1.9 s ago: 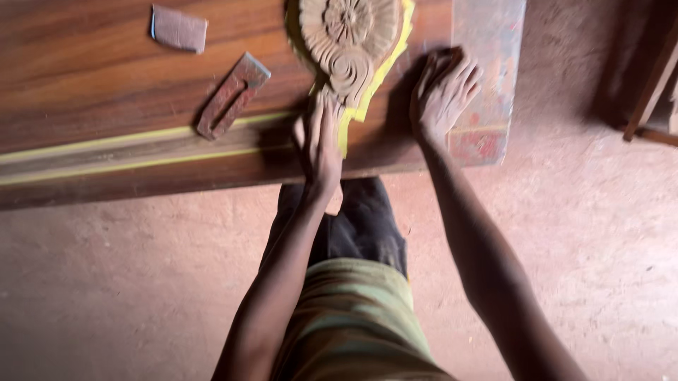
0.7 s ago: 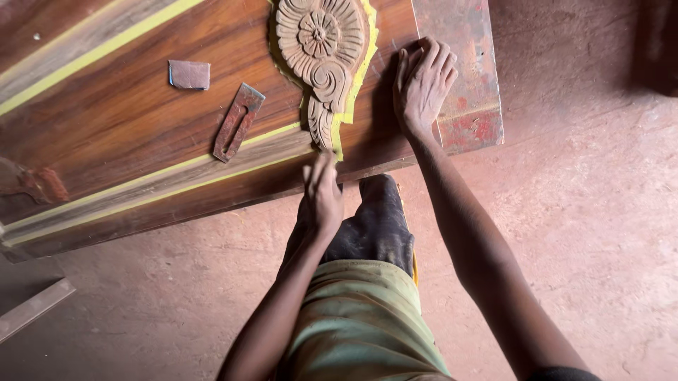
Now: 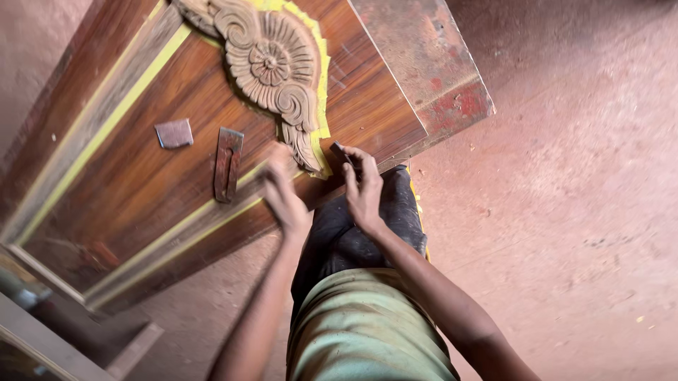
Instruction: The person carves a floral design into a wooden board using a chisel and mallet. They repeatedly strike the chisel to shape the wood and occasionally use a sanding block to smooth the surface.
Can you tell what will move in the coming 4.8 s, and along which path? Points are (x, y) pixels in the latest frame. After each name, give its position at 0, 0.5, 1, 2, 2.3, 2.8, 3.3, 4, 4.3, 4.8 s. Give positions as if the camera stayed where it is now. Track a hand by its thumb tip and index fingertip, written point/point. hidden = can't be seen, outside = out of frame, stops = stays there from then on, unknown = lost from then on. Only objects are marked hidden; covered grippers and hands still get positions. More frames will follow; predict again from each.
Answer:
small folded blue-backed sandpaper: (341, 155) (329, 152) (322, 147) (333, 158) (322, 144) (325, 158) (325, 163) (335, 170) (333, 117) (327, 93)
left hand: (276, 162)/(285, 150) outside outside outside outside outside outside outside outside outside
right hand: (347, 164)/(347, 148) (331, 164)/(336, 150) (331, 155)/(334, 147) (330, 155)/(332, 146) (327, 162)/(328, 140) (326, 160)/(326, 146) (340, 183)/(334, 172) (338, 173)/(336, 160) (342, 136)/(343, 129) (335, 116)/(338, 106)

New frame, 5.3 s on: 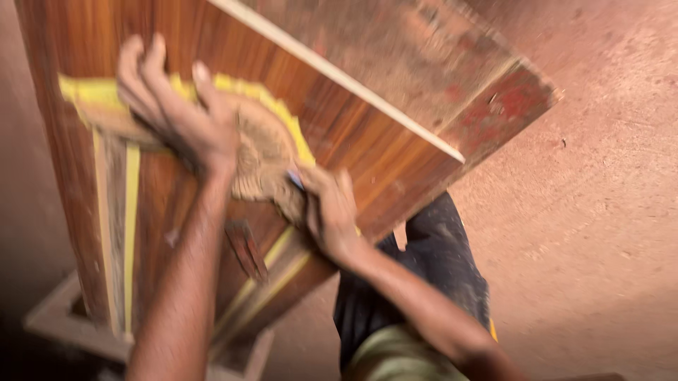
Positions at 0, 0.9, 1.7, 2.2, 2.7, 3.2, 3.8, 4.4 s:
small folded blue-backed sandpaper: (297, 178) (313, 197) (318, 209) (329, 206) (321, 200) (344, 225) (300, 224) (311, 227)
left hand: (202, 69)/(163, 40) (198, 65)/(157, 35) (192, 68)/(151, 42) (195, 69)/(156, 43) (196, 74)/(158, 48) (197, 71)/(152, 53) (192, 65)/(146, 51) unknown
right hand: (317, 191)/(310, 183) (321, 191)/(316, 181) (323, 202)/(313, 190) (329, 205)/(323, 194) (347, 217)/(336, 205) (354, 227)/(350, 225) (313, 219)/(299, 216) (327, 238)/(323, 235)

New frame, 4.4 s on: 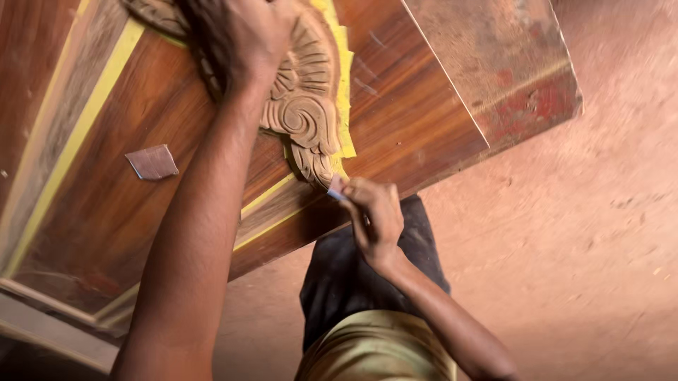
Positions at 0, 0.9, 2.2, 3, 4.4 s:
small folded blue-backed sandpaper: (337, 188) (326, 138) (244, 145) (252, 105) (257, 78)
right hand: (347, 203)/(352, 197) (317, 141)/(348, 138) (293, 201)/(280, 164) (377, 74)/(389, 35) (374, 64)/(382, 30)

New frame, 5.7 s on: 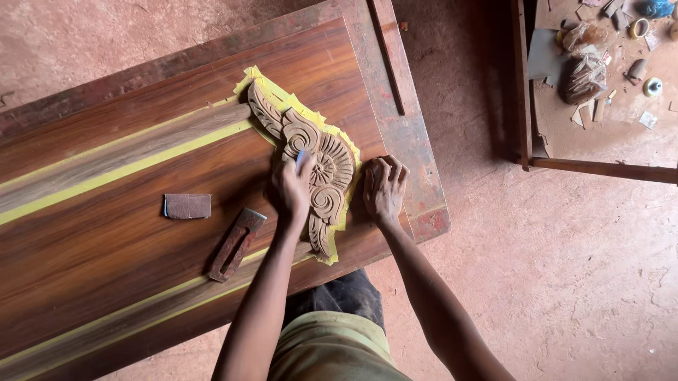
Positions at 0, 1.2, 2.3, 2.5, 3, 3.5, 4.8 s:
small folded blue-backed sandpaper: (301, 161) (294, 178) (295, 163) (307, 193) (293, 167) (302, 171) (313, 147)
left hand: (311, 161)/(299, 170) (309, 161)/(294, 176) (313, 168)/(301, 180) (306, 156)/(295, 159) (308, 167)/(296, 181) (316, 168)/(303, 179) (329, 160)/(317, 158)

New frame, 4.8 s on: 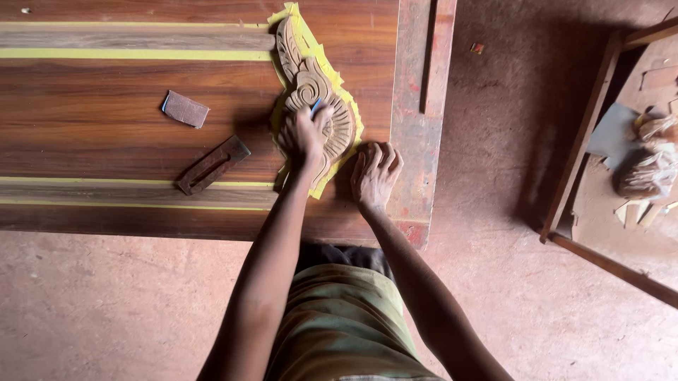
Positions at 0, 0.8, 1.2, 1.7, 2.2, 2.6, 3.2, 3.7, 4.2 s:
small folded blue-backed sandpaper: (316, 107) (329, 116) (321, 91) (325, 109) (316, 93) (302, 86) (293, 132) (303, 122) (146, 223)
left hand: (326, 124)/(317, 120) (332, 99)/(319, 96) (335, 104)/(326, 112) (341, 99)/(327, 99) (328, 92)/(315, 99) (315, 80)/(309, 82) (302, 131)/(297, 123) (308, 125)/(301, 123) (161, 209)/(154, 208)
right hand: (362, 160)/(373, 149) (362, 156)/(374, 143) (361, 157)/(373, 144) (361, 155)/(372, 142) (360, 157)/(371, 145) (360, 157)/(371, 145) (360, 156)/(372, 144) (363, 163)/(376, 146) (366, 175)/(382, 166)

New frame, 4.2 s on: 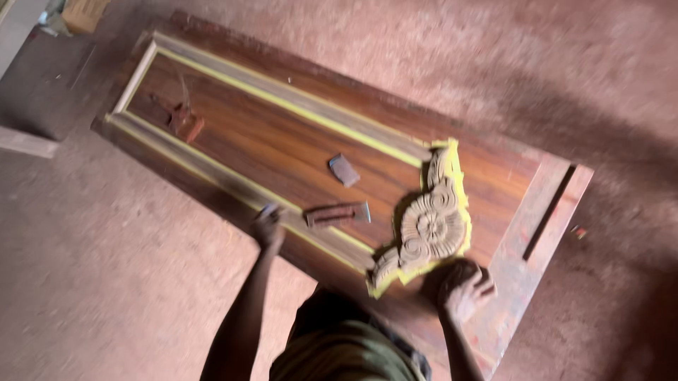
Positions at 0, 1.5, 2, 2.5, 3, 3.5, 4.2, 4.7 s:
small folded blue-backed sandpaper: (269, 211) hidden hidden hidden (369, 231) (448, 210) (440, 229) (441, 233)
paintbrush with orange-brown bristles: (181, 121) (368, 255) outside outside hidden hidden hidden hidden
left hand: (286, 207)/(280, 204) (377, 223)/(376, 219) unknown
right hand: (455, 268)/(472, 268) (383, 247)/(384, 244) outside (468, 279)/(460, 277) (517, 293)/(530, 298) (518, 296)/(528, 305) (518, 300)/(518, 307) (514, 300)/(517, 309)

